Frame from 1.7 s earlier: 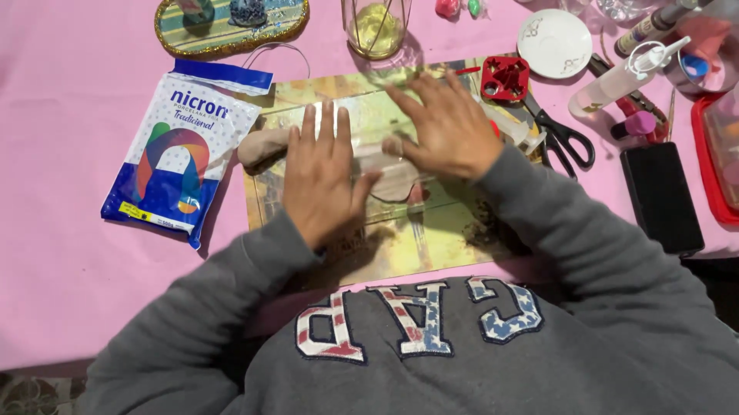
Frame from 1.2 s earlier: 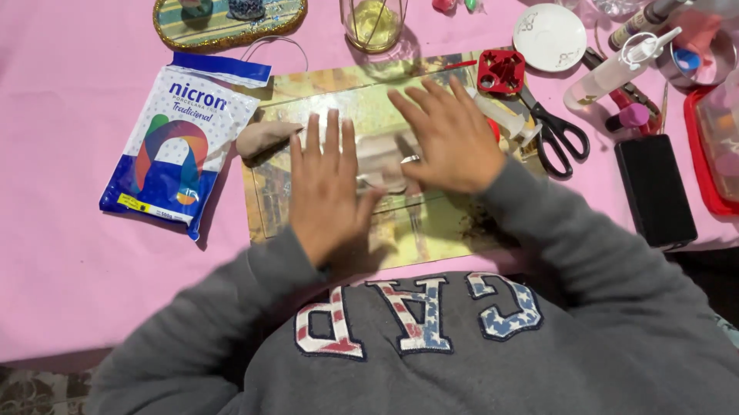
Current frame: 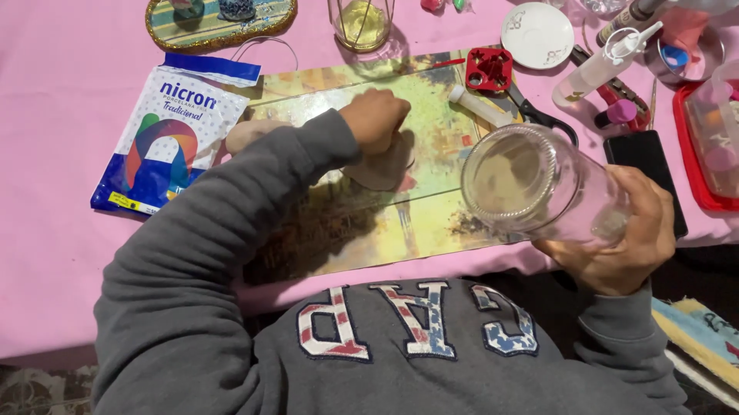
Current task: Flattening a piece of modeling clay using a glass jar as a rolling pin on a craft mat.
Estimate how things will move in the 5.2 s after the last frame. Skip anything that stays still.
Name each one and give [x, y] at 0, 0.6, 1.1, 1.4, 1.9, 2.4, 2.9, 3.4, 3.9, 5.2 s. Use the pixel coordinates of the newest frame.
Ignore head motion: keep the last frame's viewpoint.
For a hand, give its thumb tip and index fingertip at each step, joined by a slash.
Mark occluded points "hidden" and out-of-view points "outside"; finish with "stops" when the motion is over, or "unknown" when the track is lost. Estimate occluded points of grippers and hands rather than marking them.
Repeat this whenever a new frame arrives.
clear glass jar: [547, 188] [529, 184] [496, 178] [481, 182] [398, 174] [372, 134] [372, 146] [371, 147] [367, 145] [366, 129]
flat piece of beige clay: [382, 164] [393, 164] [360, 161] [384, 157] [372, 152] stops
left hand: [387, 131]/[391, 130] [380, 132]/[381, 120] [355, 144]/[342, 129] [378, 138]/[375, 135] [361, 175]/[341, 135] [357, 119]/[333, 97] [361, 135]/[331, 100] [357, 134]/[330, 96] [351, 123]/[323, 85] [342, 90]/[315, 55]
right hand: [533, 231]/[621, 173] [526, 231]/[601, 168] [498, 218]/[563, 154] [490, 222]/[540, 155] [412, 209]/[412, 142] [383, 141]/[380, 59] [375, 125]/[383, 77] [372, 123]/[373, 65] [373, 126]/[392, 100] [364, 80]/[399, 57]

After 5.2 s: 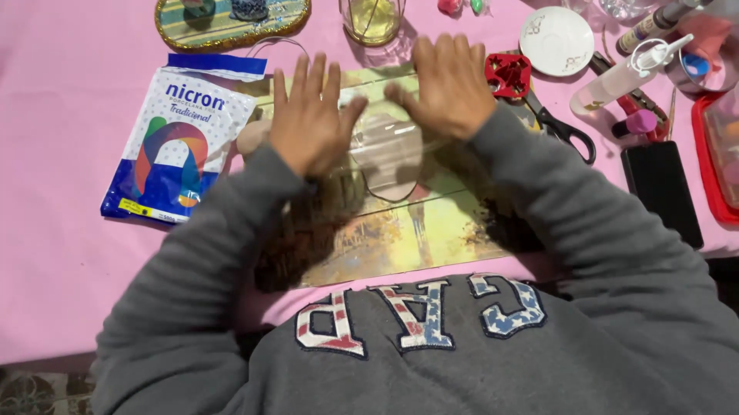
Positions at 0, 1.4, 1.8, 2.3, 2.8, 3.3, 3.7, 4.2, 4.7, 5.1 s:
clear glass jar: [387, 138] [393, 150] [404, 185] [403, 177] [400, 159] [409, 205] [393, 145] [399, 162] [395, 160] [379, 112]
left hand: [364, 98]/[335, 61] [376, 89]/[351, 68] [401, 174]/[365, 122] [400, 171]/[364, 115] [394, 146]/[360, 97] [419, 219]/[373, 150] [384, 105]/[350, 71] [394, 155]/[357, 101] [389, 141]/[353, 85] [364, 49]/[335, 23]
right hand: [390, 90]/[423, 65] [387, 85]/[407, 41] [411, 173]/[424, 98] [408, 157]/[422, 90] [403, 124]/[416, 74] [418, 204]/[437, 119] [390, 94]/[415, 40] [398, 143]/[419, 74] [395, 137]/[417, 66] [382, 42]/[422, 2]

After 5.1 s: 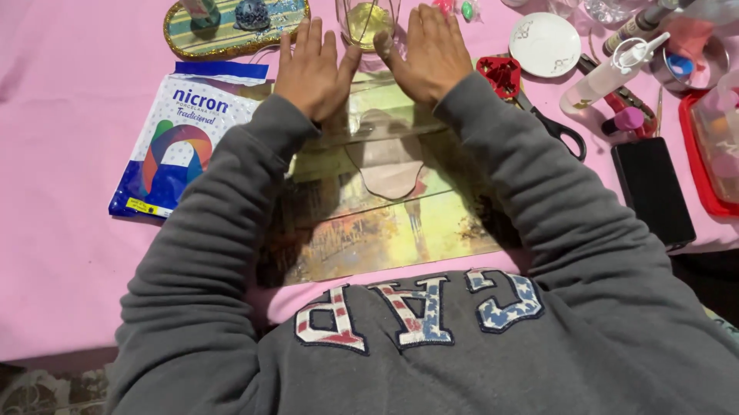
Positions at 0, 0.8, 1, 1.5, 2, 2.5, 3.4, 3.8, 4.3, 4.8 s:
clear glass jar: [375, 112] [381, 131] [386, 157] [367, 92] [400, 189] [403, 192] [403, 194] [394, 164] [388, 154] [397, 162]
left hand: [360, 53]/[334, 30] [371, 79]/[337, 48] [383, 149]/[346, 87] [355, 29]/[343, 40] [391, 207]/[363, 142] [397, 164]/[360, 112] [393, 165]/[360, 123] [382, 114]/[348, 85] [375, 95]/[338, 70] [390, 136]/[350, 95]
right hand: [376, 44]/[415, 9] [375, 71]/[413, 9] [388, 131]/[414, 50] [375, 8]/outside [415, 190]/[431, 113] [408, 172]/[423, 114] [404, 174]/[419, 120] [399, 119]/[406, 79] [397, 96]/[406, 61] [405, 137]/[415, 83]

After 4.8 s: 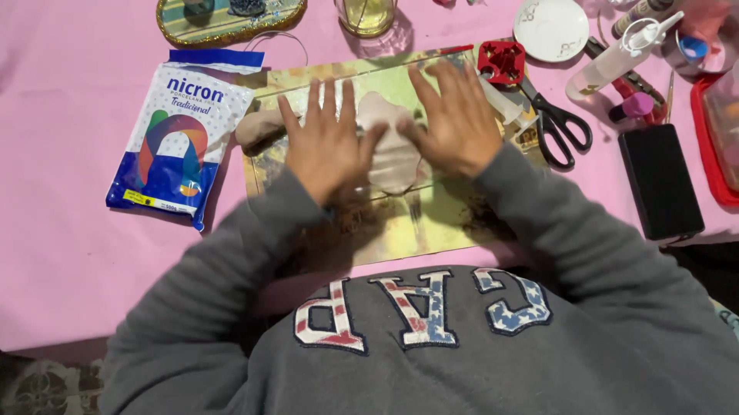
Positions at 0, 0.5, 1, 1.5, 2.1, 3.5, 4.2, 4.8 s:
clear glass jar: [393, 148] [395, 165] [390, 142] [380, 118] [373, 101] [418, 71] [605, 68] [587, 81]
left hand: [385, 120]/[343, 77] [390, 142]/[347, 92] [382, 111]/[335, 70] [360, 53]/[330, 38] [352, 32]/[319, 22] [263, 72]/[282, 74] [360, 92]/[369, 85] [397, 114]/[382, 104]
right hand: [400, 121]/[412, 64] [406, 146]/[413, 76] [392, 116]/[407, 76] [389, 48]/[407, 42] [380, 28]/[411, 45] [442, 100]/[481, 32] [590, 115]/[580, 88] [531, 164]/[554, 97]

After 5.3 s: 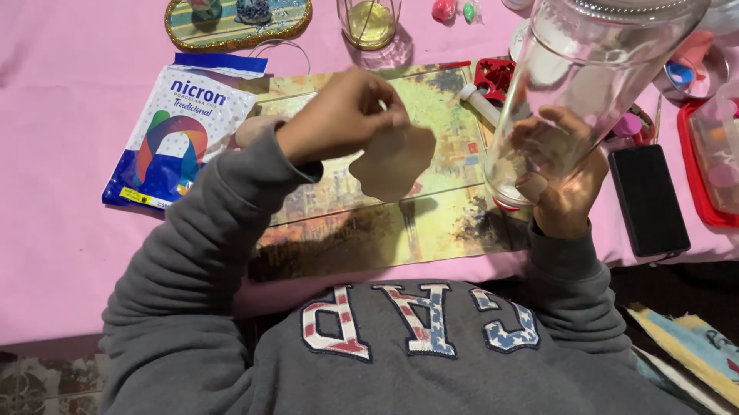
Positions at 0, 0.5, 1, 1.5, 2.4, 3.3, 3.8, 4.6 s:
clear glass jar: [572, 92] [564, 93] [527, 94] [507, 96] [536, 98] [526, 92] [418, 166] [376, 154]
flat piece of beige clay: [393, 160] [375, 137] [373, 142] [381, 145] [385, 171] [383, 166] stops
left hand: [409, 116]/[402, 127] [404, 186]/[400, 166] [413, 224]/[407, 165] [373, 122]/[359, 90] [385, 146]/[383, 127] [405, 217]/[409, 171] [269, 151]/[291, 86] [356, 113]/[330, 73]
right hand: [519, 173]/[544, 114] [514, 175]/[538, 113] [492, 175]/[524, 107] [470, 176]/[511, 104] [499, 169]/[524, 113] [493, 170]/[526, 104] [448, 199]/[462, 136] [374, 118]/[402, 79]

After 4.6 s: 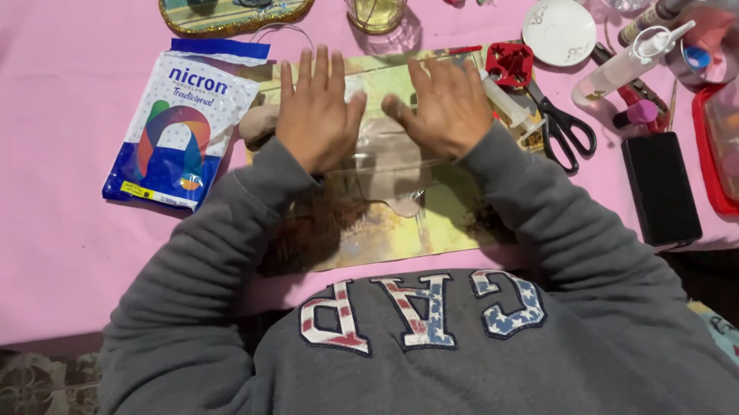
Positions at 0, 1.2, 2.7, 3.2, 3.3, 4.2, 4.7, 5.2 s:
clear glass jar: [387, 144] [393, 166] [381, 142] [384, 140] [383, 149] [381, 133] [376, 120] [371, 99]
left hand: [366, 101]/[337, 59] [384, 153]/[343, 99] [364, 105]/[327, 65] [370, 112]/[330, 62] [374, 132]/[334, 75] [362, 95]/[327, 53] [356, 77]/[326, 55] [352, 61]/[323, 36]
right hand: [387, 107]/[413, 65] [398, 150]/[413, 82] [374, 114]/[396, 57] [377, 113]/[396, 49] [381, 132]/[399, 57] [370, 91]/[390, 51] [368, 80]/[390, 39] [367, 59]/[385, 45]

